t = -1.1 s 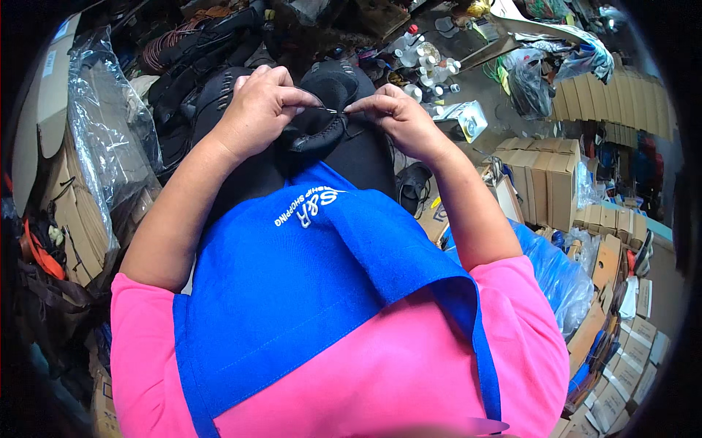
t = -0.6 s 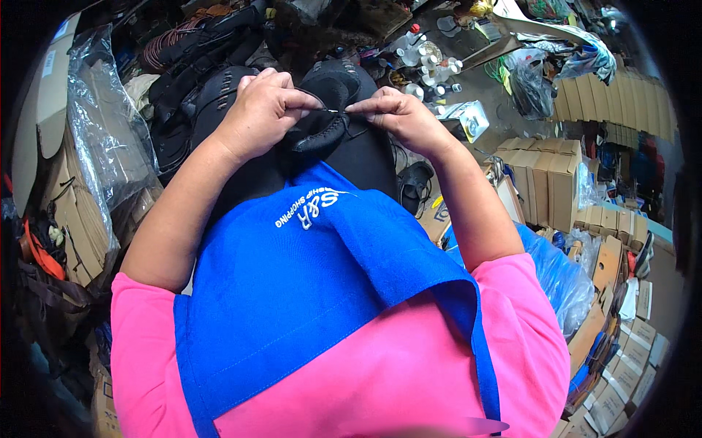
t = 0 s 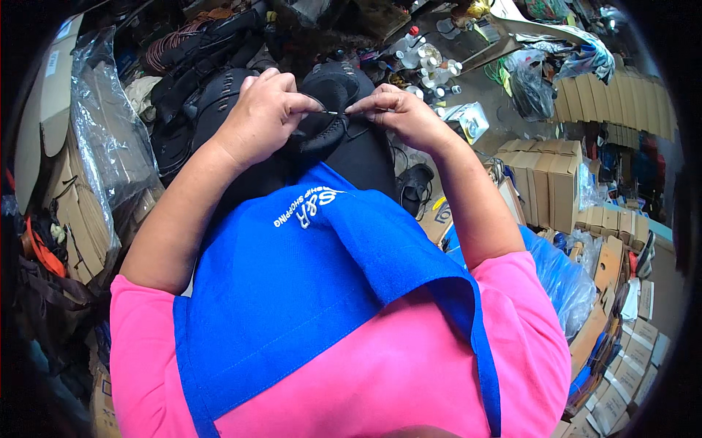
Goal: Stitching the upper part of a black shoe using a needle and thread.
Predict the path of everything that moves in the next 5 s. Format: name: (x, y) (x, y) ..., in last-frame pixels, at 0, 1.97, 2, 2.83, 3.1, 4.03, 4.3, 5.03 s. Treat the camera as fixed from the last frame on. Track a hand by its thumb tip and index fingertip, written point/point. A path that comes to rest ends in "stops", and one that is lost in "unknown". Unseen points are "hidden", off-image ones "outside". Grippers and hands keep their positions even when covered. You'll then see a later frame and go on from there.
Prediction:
black shoe: (320, 118) (311, 114) (310, 115) (303, 106) (303, 109) (297, 117) (298, 117) (288, 123)
black sewing thread: (348, 128) (343, 123) (342, 124) (336, 116) (336, 115) (337, 112) (348, 110) (324, 108)
steel sewing needle: (331, 112) (348, 108) (348, 108) (340, 103) (345, 105) (348, 114) hidden hidden
steel sewing needle: (346, 113) (326, 108) (325, 108) (322, 104) (320, 106) (313, 111) hidden hidden
left hand: (296, 112)/(315, 106) (327, 103)/(315, 105) (324, 104)/(312, 105) (309, 112)/(309, 103) (306, 115)/(313, 99) (301, 119)/(302, 110) (313, 113)/(313, 105) (310, 112)/(308, 108)
right hand: (369, 121)/(348, 111) (364, 118)/(346, 105) (365, 118)/(346, 106) (369, 111)/(347, 97) (355, 112)/(342, 97) (352, 125)/(354, 112) (360, 141)/(361, 132) (354, 110)/(349, 108)

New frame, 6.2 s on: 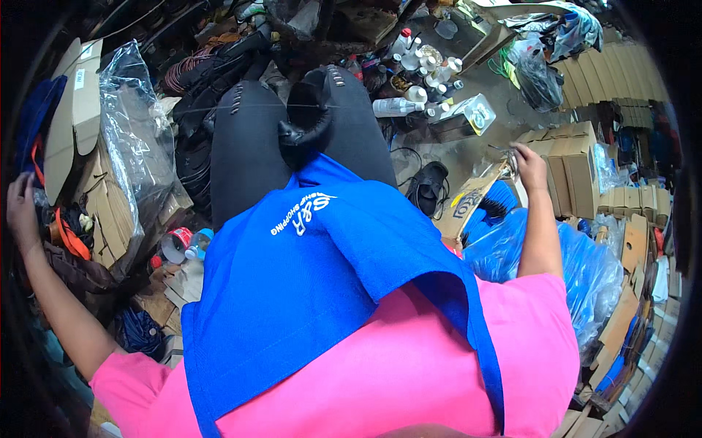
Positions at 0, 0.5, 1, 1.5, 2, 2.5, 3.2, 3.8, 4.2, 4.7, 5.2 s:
black shoe: (305, 120) (312, 124) (316, 127) (319, 125) (315, 127) (320, 125) (309, 114) (309, 114) (318, 114) (324, 117) (312, 111)
black sewing thread: (325, 107) (343, 103) (335, 111) (333, 110) (332, 105) (337, 115) (331, 107) (338, 108) stops
left hand: (29, 173)/(27, 164) (325, 99)/(327, 78) (327, 106)/(334, 103) (317, 113)/(338, 106) (317, 111)/(334, 101) (315, 124)/(314, 110) (254, 93)/(252, 86) (239, 79)/(239, 86) (315, 145)/(313, 124) (339, 96)/(336, 84) (333, 96)/(334, 90)
right hand: (513, 151)/(511, 143) (359, 101)/(353, 96) (348, 115)/(344, 108) (355, 119)/(343, 111) (350, 106)/(345, 105) (349, 122)/(352, 115) (395, 69)/(391, 87) (411, 112)/(405, 112) (327, 95)/(336, 84) (338, 115)/(354, 117) (373, 113)/(368, 109)

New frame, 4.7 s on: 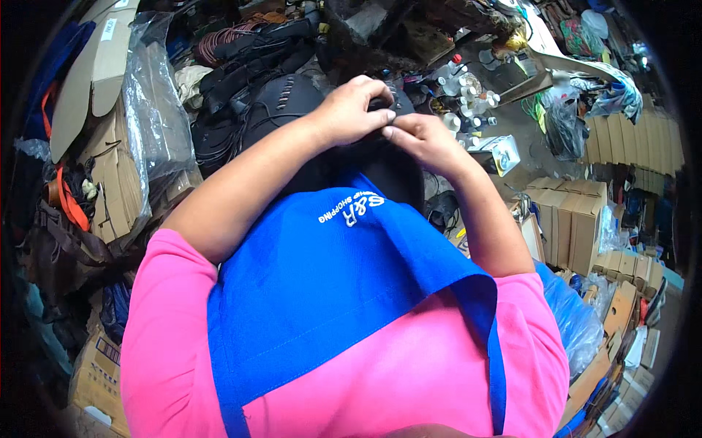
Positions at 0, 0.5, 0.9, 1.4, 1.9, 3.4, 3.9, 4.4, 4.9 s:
steel sewing needle: hidden (402, 127) (388, 128) (385, 126) (378, 126) (384, 127) (382, 125) (366, 121) (360, 121)
steel sewing needle: hidden hidden hidden hidden hidden (369, 122) (374, 123) (385, 123) (399, 123)
left hand: (387, 115)/(385, 101) (382, 114)/(383, 107) (372, 120)/(386, 114) (375, 120)/(391, 116) (374, 122)/(386, 117) (345, 122)/(359, 116) (356, 122)/(373, 117) (363, 129)/(367, 119) (348, 121)/(347, 114)
right hand: (383, 136)/(396, 140) (422, 147)/(417, 141) (411, 143)/(401, 131) (406, 140)/(398, 127) (396, 138)/(388, 127) (403, 134)/(389, 125) (399, 136)/(385, 125) (387, 129)/(385, 123) (413, 134)/(422, 127)

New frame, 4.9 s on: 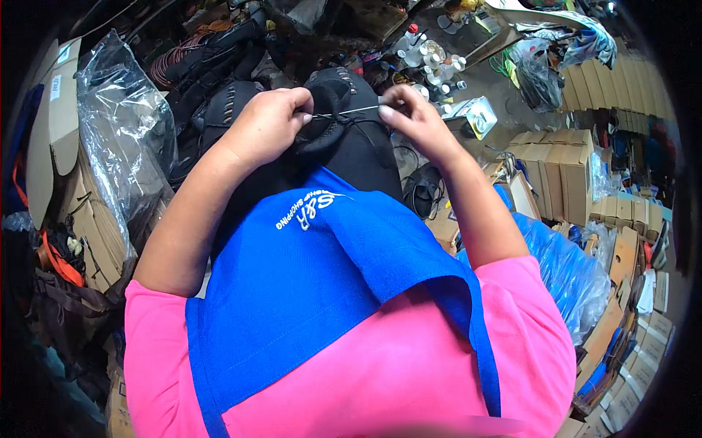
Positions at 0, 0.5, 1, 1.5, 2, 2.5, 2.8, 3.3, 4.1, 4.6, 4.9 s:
black sewing thread: (351, 122) (359, 111) (332, 113) (337, 121) (329, 114) (344, 105) (342, 112) (339, 114) (335, 114) (331, 115) (343, 116)
left hand: (306, 118)/(304, 110) (318, 112)/(321, 105) (260, 128)/(264, 122) (327, 145)/(319, 155) (59, 166)/(54, 157) (331, 112)/(324, 104) (333, 110)/(333, 108) (322, 120)/(340, 110) (248, 78)/(246, 78) (252, 59)/(243, 93) (204, 99)/(204, 77)
right hand: (377, 117)/(386, 107) (407, 76)/(407, 69) (393, 110)/(381, 105) (344, 95)/(338, 107) (491, 163)/(488, 155) (363, 102)/(356, 96) (355, 116)/(349, 109) (368, 122)/(357, 120) (371, 79)/(369, 85) (419, 80)/(418, 102) (429, 129)/(427, 108)

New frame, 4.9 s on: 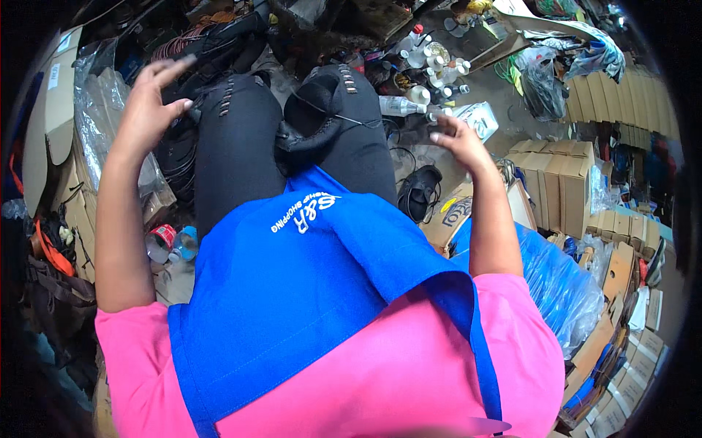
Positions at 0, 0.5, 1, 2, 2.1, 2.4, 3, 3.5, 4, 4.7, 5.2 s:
black sewing thread: (338, 116) (341, 125) (343, 134) (345, 126) (344, 126) (342, 124) (338, 124) (332, 114) (344, 125) (340, 122) (332, 121)
steel sewing needle: hidden hidden hidden hidden hidden hidden hidden (312, 121) (325, 114) (324, 114) (336, 117)
steel sewing needle: hidden hidden hidden (342, 115) (339, 114) (342, 113) (337, 116) (334, 115) (341, 115) (344, 113) (327, 118)
left hand: (198, 94)/(198, 72) (312, 154)/(310, 137) (331, 146)/(319, 135) (326, 108)/(340, 101) (326, 108)/(340, 101) (326, 112)/(342, 100) (327, 110)/(342, 96) (287, 124)/(299, 114) (294, 117)/(312, 108) (301, 122)/(313, 109) (318, 120)/(315, 113)
right hand: (426, 133)/(425, 112) (327, 110)/(340, 110) (351, 142)/(367, 143) (365, 126)/(354, 114) (364, 128)/(353, 116) (366, 117)/(355, 107) (345, 125)/(343, 114) (355, 142)/(341, 121) (364, 120)/(346, 113) (356, 129)/(344, 111) (340, 118)/(347, 116)

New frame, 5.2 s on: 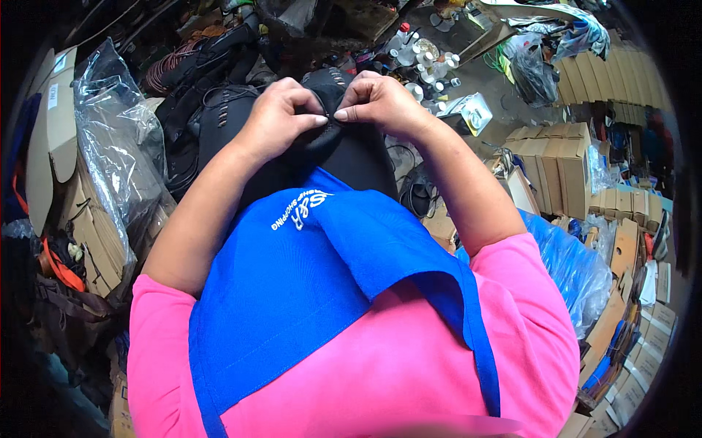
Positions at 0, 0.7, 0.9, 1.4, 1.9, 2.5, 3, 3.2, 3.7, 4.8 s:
black sewing thread: (331, 120) (356, 108) (338, 115) (331, 115) (327, 121) (332, 116) (340, 115) (338, 117) (335, 119) (331, 115)
left hand: (318, 120)/(314, 114) (318, 117)/(320, 109) (311, 118)/(310, 112) (216, 142)/(224, 133) (271, 151)/(269, 144) (267, 114)/(275, 81) (331, 115)/(330, 110) (328, 116)/(333, 111) (319, 126)/(337, 115) (230, 53)/(231, 85)
right hand: (339, 117)/(345, 115) (396, 73)/(401, 63) (363, 104)/(364, 94) (416, 109)/(412, 103) (356, 133)/(353, 123) (401, 130)/(391, 112) (354, 116)/(349, 109) (353, 122)/(351, 114) (357, 119)/(350, 119) (419, 78)/(416, 105)

